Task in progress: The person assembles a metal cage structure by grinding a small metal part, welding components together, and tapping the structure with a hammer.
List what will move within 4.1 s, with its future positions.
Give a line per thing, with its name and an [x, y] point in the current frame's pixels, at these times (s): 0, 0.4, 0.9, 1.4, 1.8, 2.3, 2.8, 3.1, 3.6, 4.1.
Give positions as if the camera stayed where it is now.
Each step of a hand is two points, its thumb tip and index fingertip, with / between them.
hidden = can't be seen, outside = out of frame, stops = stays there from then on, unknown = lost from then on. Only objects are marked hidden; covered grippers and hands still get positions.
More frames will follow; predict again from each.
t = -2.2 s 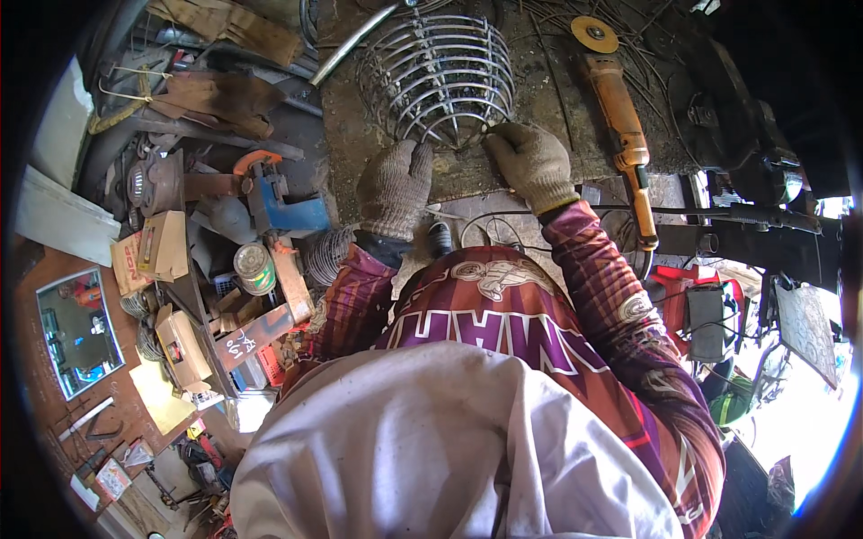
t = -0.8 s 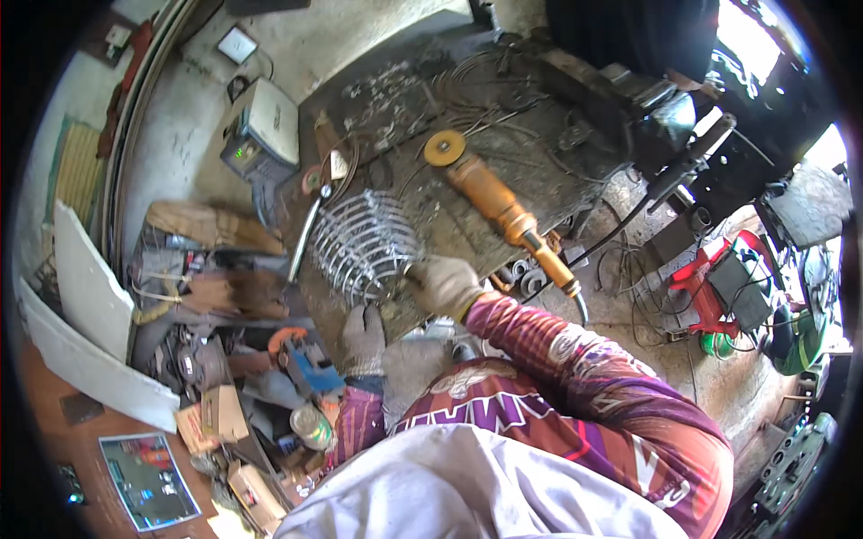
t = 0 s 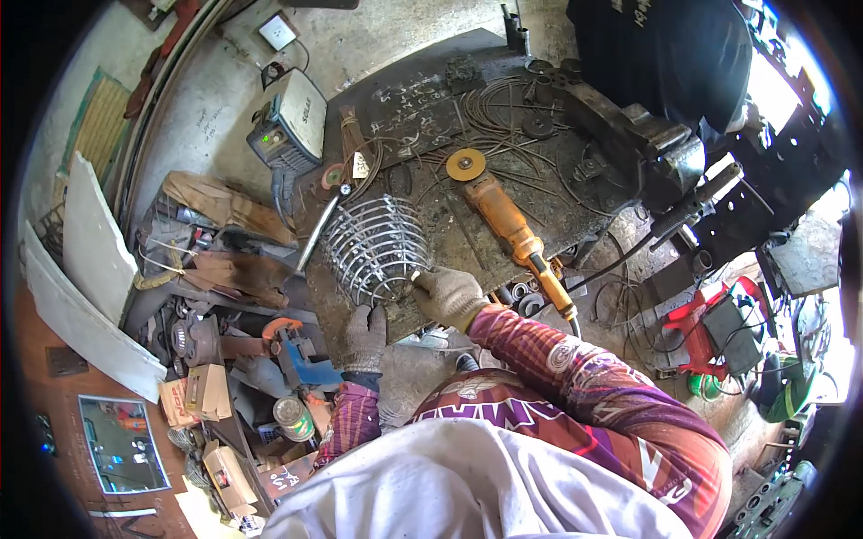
short curved metal rod: [388, 282] [392, 287] [400, 284] [404, 290] [398, 285] [405, 290] [403, 292] [403, 292] [405, 294] [300, 283]
small white chalk piece: [414, 275] [416, 276] [421, 274] [426, 274] [420, 273] [421, 273] [421, 274] [420, 274] [478, 238] [473, 240]
left hand: [381, 309]/[374, 311] [388, 318]/[382, 321] [394, 320]/[388, 325] [396, 322]/[388, 324] [394, 323]/[389, 323] [399, 323]/[394, 319] [398, 323]/[391, 324] [398, 323]/[391, 324] [392, 326]/[386, 326] [317, 310]/[311, 310]
right hand: [417, 290]/[423, 285] [421, 291]/[424, 283] [425, 290]/[430, 282] [427, 292]/[433, 280] [421, 290]/[430, 285] [425, 290]/[429, 280] [425, 290]/[432, 283] [432, 285]/[433, 277] [474, 239]/[459, 243] [468, 244]/[458, 246]

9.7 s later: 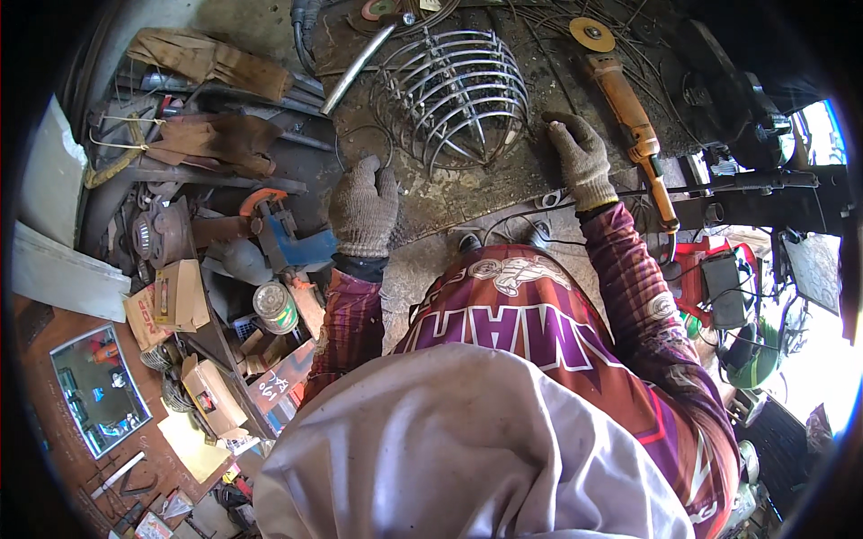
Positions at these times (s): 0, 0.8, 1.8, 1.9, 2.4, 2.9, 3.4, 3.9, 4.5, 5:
left hand: [389, 171]/[374, 161] [387, 170]/[373, 162] [387, 170]/[375, 159] [388, 172]/[373, 162] [388, 172]/[373, 162] [387, 172]/[374, 162] [387, 171]/[373, 161] [387, 171]/[374, 162] [387, 170]/[373, 160] [416, 62]/[393, 52]

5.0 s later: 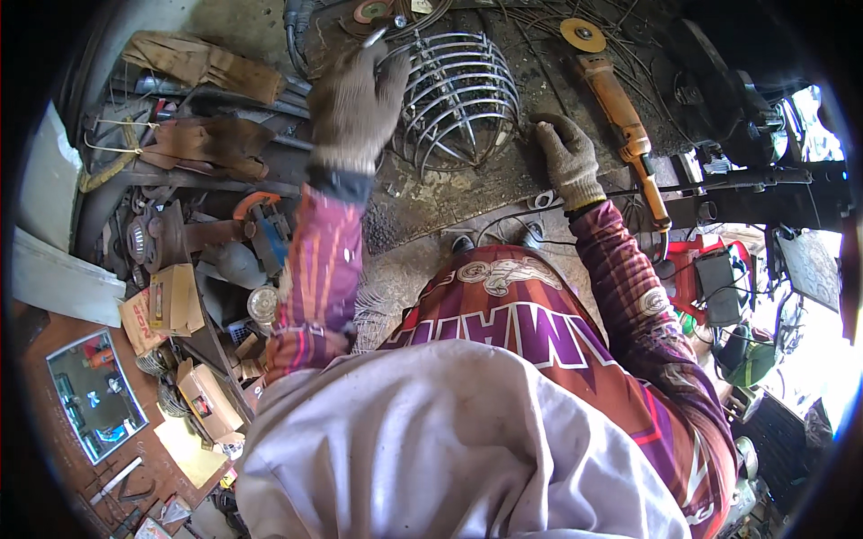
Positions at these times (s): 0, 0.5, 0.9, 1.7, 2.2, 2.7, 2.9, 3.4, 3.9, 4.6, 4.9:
orange angle grinder: [618, 110] [618, 110] [618, 110] [619, 104] [611, 111] [620, 178] [619, 192] [577, 224] [570, 223] [560, 214] [557, 210]
small white chalk piece: hidden [534, 128] [526, 131] [483, 132] stops
left hand: [406, 64]/[383, 55] [406, 28]/[394, 38] [411, 31]/[384, 51] [397, 38]/[364, 37] [602, 240]/[602, 228] [678, 233]/[659, 208] [662, 259]/[659, 223] [619, 276]/[616, 256] [605, 262]/[606, 246] [597, 240]/[599, 228] [596, 238]/[598, 230]
right hand: [539, 127]/[535, 123] [537, 130]/[532, 124] [529, 134]/[524, 126] [633, 149]/[653, 130] [638, 191]/[630, 195] [645, 302]/[659, 263] [656, 323]/[639, 281] [614, 349]/[616, 305] [618, 337]/[620, 306] [621, 328]/[624, 300] [623, 323]/[621, 293]

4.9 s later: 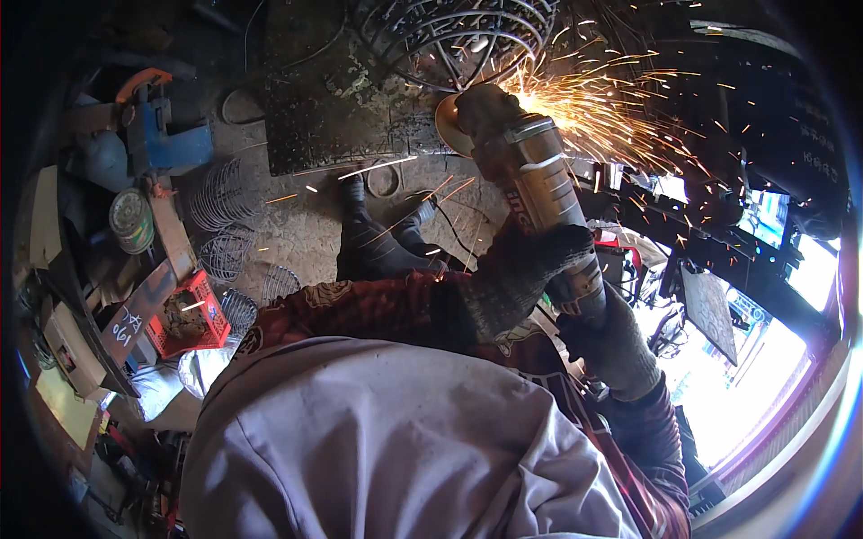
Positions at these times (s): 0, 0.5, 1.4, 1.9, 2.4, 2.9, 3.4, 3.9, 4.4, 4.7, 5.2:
domed metal wire cage: [458, 38] [458, 38] [458, 38] [458, 38] [458, 38] [458, 38] [458, 38] [458, 38] outside outside outside
orange angle grinder: [542, 186] [543, 188] [586, 213] [616, 169] [617, 125] [623, 109] [641, 129] stops
left hand: [580, 237]/[577, 225] [582, 237]/[579, 225] [616, 271]/[603, 236] [627, 213]/[615, 191] [616, 172]/[602, 148] [579, 211]/[582, 168] outside outside outside outside outside
right hand: [565, 324]/[568, 292] [562, 326]/[566, 294] [568, 335]/[581, 299] [572, 285]/[587, 247] [590, 230]/[591, 209] [597, 202]/[593, 189] [615, 213]/[656, 204] [493, 118]/[498, 100] [515, 62]/[491, 59] [546, 36]/[508, 34] [534, 45]/[509, 45]

